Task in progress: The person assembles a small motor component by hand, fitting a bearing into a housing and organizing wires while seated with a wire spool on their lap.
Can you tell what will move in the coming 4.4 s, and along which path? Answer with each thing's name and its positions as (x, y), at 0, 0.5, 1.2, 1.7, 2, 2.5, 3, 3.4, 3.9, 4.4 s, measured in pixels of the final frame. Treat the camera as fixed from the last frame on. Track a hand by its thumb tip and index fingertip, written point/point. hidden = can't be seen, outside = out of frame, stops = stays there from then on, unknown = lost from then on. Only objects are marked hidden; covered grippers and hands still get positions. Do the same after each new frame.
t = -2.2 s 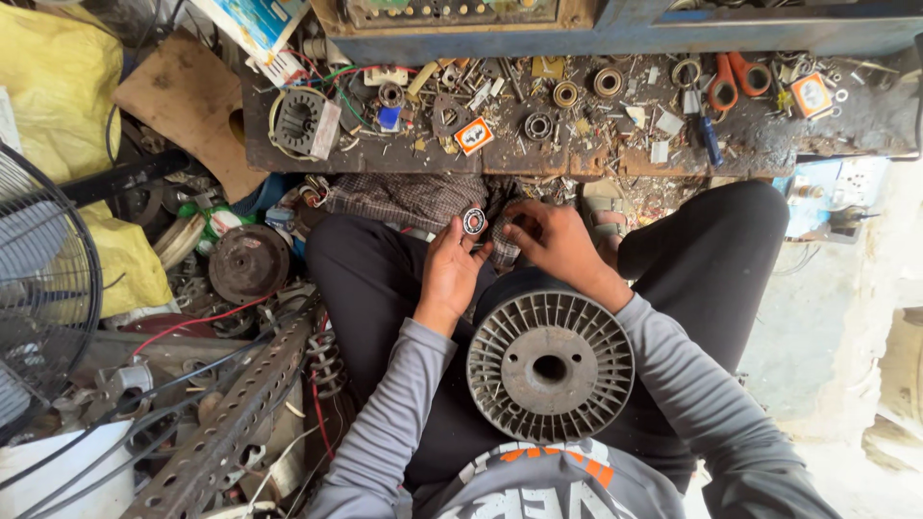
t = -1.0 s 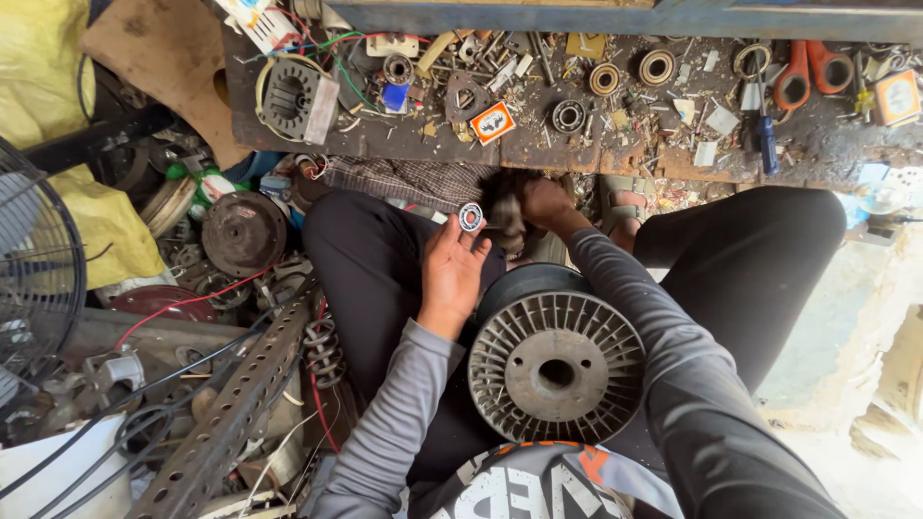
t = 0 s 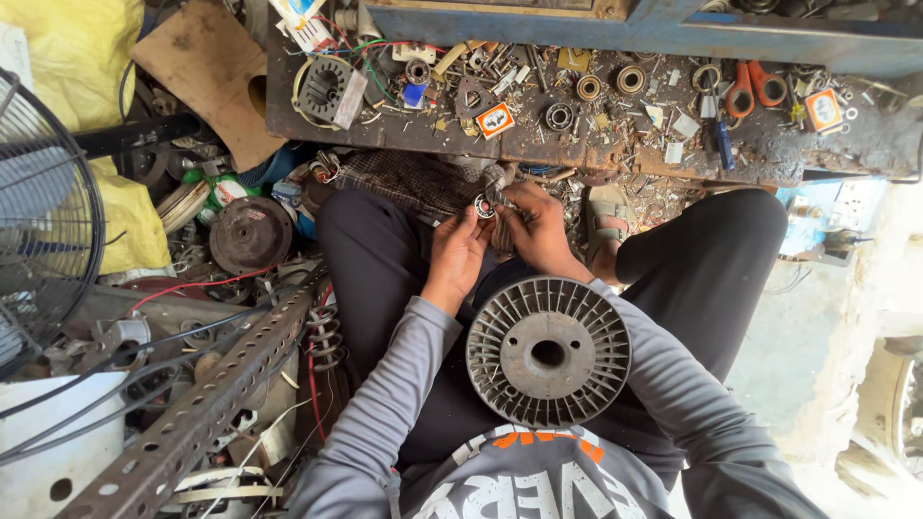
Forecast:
brown checkered cloth rag: (433, 185) (432, 183) (435, 182) (438, 180) (443, 184) (442, 185) (473, 185) (454, 182) (443, 183) (443, 183)
left hand: (470, 211)/(479, 207) (473, 210)/(478, 207) (487, 212)/(490, 203) (478, 209)/(482, 199) (479, 210)/(481, 199) (499, 215)/(493, 201) (473, 210)/(482, 205) (458, 205)/(473, 203) (468, 210)/(477, 196) (471, 216)/(476, 198)
right hand: (501, 208)/(503, 198) (498, 214)/(499, 204) (501, 203)/(502, 195) (501, 209)/(503, 201) (502, 205)/(497, 201) (517, 192)/(513, 187) (551, 173)/(536, 161) (549, 184)/(535, 170) (535, 206)/(525, 201) (535, 207)/(525, 201)

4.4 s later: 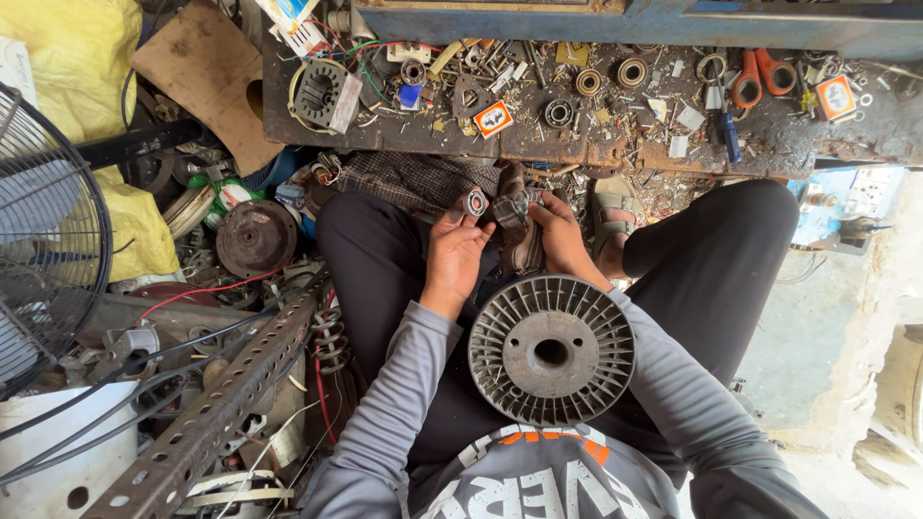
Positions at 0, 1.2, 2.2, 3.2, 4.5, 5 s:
brown checkered cloth rag: (437, 183) (431, 179) (426, 173) (423, 183) stops
left hand: (465, 217)/(470, 199) (460, 214)/(467, 201) (439, 205)/(458, 187) (455, 215)/(457, 199) (448, 210)/(476, 191) (448, 208)/(475, 191)
right hand: (531, 205)/(521, 200) (528, 205)/(518, 200) (526, 202)/(517, 194) (520, 206)/(513, 199) (476, 231)/(482, 198) (493, 217)/(495, 186)

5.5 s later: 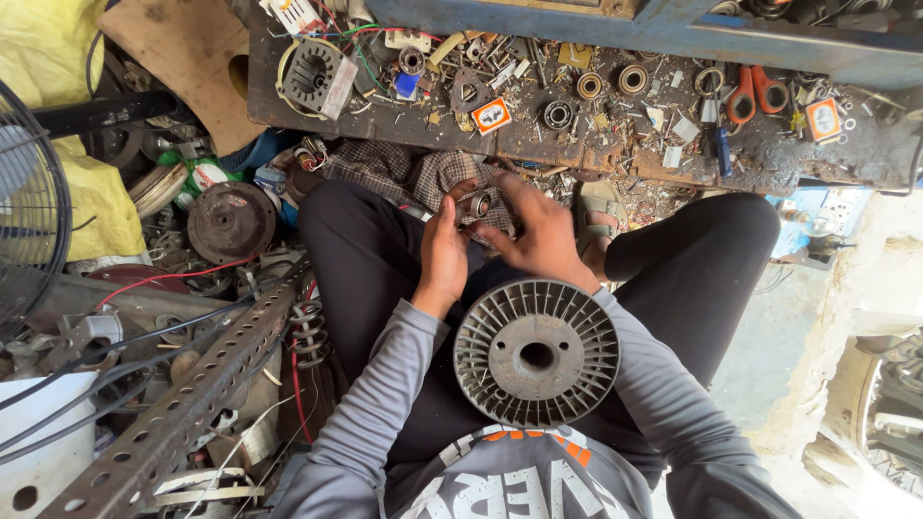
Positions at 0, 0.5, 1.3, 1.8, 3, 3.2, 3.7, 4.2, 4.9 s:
small steel ball bearing: (479, 205) (478, 203) (479, 204) (480, 198) (522, 87) stops
small steel ball bearing: (557, 115) (557, 115) (557, 115) (557, 115) (557, 115) (557, 115) (556, 102) (471, 180) (474, 236)
left hand: (444, 197)/(472, 183) (447, 197)/(472, 183) (449, 198)/(469, 185) (472, 201)/(481, 190) (542, 53)/(538, 48) (571, 111)/(567, 91) (566, 119)/(563, 102) (447, 174)/(462, 175) (448, 233)/(467, 237)
right hand: (476, 225)/(497, 178) (473, 229)/(486, 178) (482, 211)/(499, 170) (480, 230)/(507, 171) (491, 239)/(492, 208) (492, 239)/(494, 208) (491, 240)/(492, 210) (508, 221)/(507, 219) (505, 224)/(513, 225)

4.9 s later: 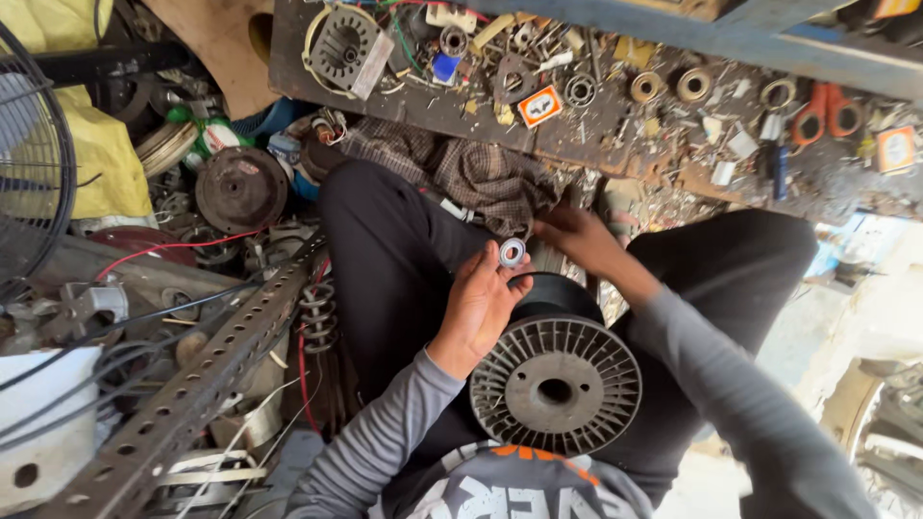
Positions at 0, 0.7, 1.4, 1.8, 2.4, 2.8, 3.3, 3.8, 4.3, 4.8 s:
small steel ball bearing: (511, 252) (467, 210) (493, 210) (495, 201) (491, 199) (488, 198) (485, 196) (491, 206) (486, 202) (483, 202)
brown checkered cloth rag: (461, 173) (450, 182) (452, 187) (454, 183) (450, 173) (447, 175) (447, 173) (443, 170) stops
left hand: (487, 249)/(507, 255) (480, 195)/(485, 199) (493, 204)/(503, 201) (495, 198)/(504, 189) (500, 206)/(506, 202) (492, 202)/(500, 199) (470, 196)/(483, 194) (492, 202)/(479, 188) (487, 201)/(476, 195) (483, 198)/(476, 189)
right hand: (538, 238)/(544, 239) (527, 193)/(521, 183) (517, 208)/(525, 214) (512, 207)/(506, 218) (519, 201)/(519, 206) (513, 203)/(516, 206) (553, 178)/(542, 185) (527, 195)/(519, 191) (494, 226)/(508, 192) (497, 216)/(510, 184)

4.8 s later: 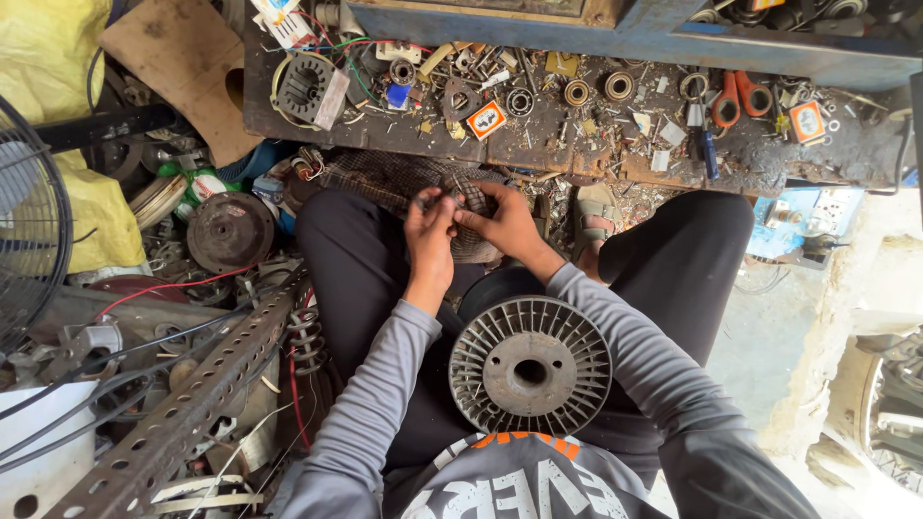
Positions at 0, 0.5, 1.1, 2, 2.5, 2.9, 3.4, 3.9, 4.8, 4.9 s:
small steel ball bearing: (450, 206) (445, 193) (455, 203) (461, 206) (461, 205) (456, 201) (451, 197) (416, 209) (442, 204) (447, 207)
metal oil can with spout: (818, 248) hidden hidden hidden hidden hidden hidden (780, 292) (911, 392) outside
left hand: (446, 201)/(439, 194) (433, 197)/(423, 195) (438, 195)/(428, 193) (418, 199)/(435, 201) (424, 196)/(436, 201) (423, 196)/(434, 202) (417, 185)/(424, 193) (385, 184)/(392, 210) (397, 191)/(415, 202) (401, 195)/(419, 199)
right hand: (460, 216)/(469, 184) (473, 214)/(472, 187) (482, 219)/(478, 186) (464, 209)/(470, 189) (464, 222)/(470, 189) (471, 205)/(494, 210) (750, 293)/(751, 294) (794, 278)/(837, 287) (916, 364)/outside outside

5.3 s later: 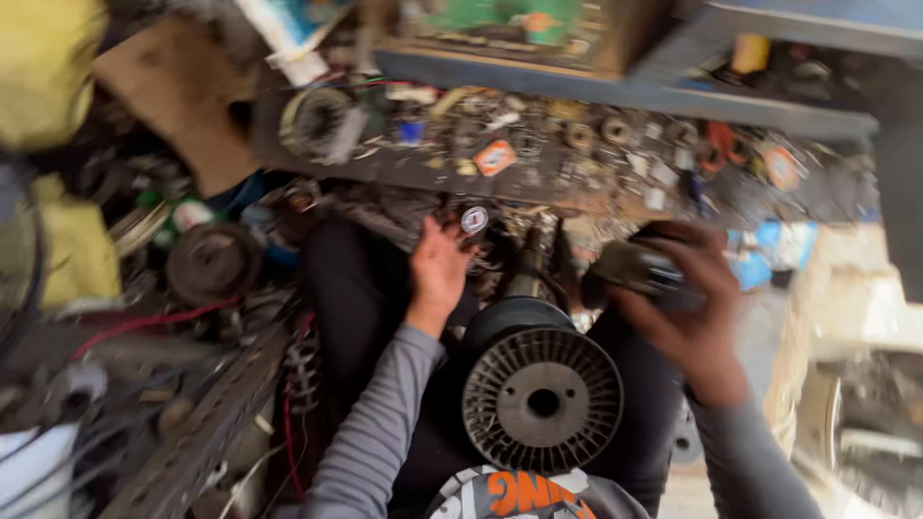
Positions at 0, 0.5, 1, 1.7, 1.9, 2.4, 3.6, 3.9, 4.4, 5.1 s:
small steel ball bearing: (473, 219) (476, 222) (486, 226) (494, 225) (495, 225) (503, 222) (496, 208) stops
metal oil can with spout: (635, 272) (534, 241) (531, 236) (526, 219) (520, 214) hidden hidden hidden hidden hidden
left hand: (425, 222)/(447, 216) (430, 215)/(451, 218) (442, 212)/(466, 217) (446, 210)/(477, 215) (448, 209)/(479, 212) (452, 203)/(484, 211) (448, 200)/(487, 198) (444, 199)/(482, 201) stops
right hand: (622, 291)/(655, 244) (526, 268)/(549, 239) (536, 261)/(545, 228) (544, 254)/(538, 217) (536, 227)/(536, 211) (518, 217)/(519, 194) (508, 210)/(507, 176) (515, 203)/(510, 170) (520, 207)/(516, 178) (513, 215)/(512, 196)

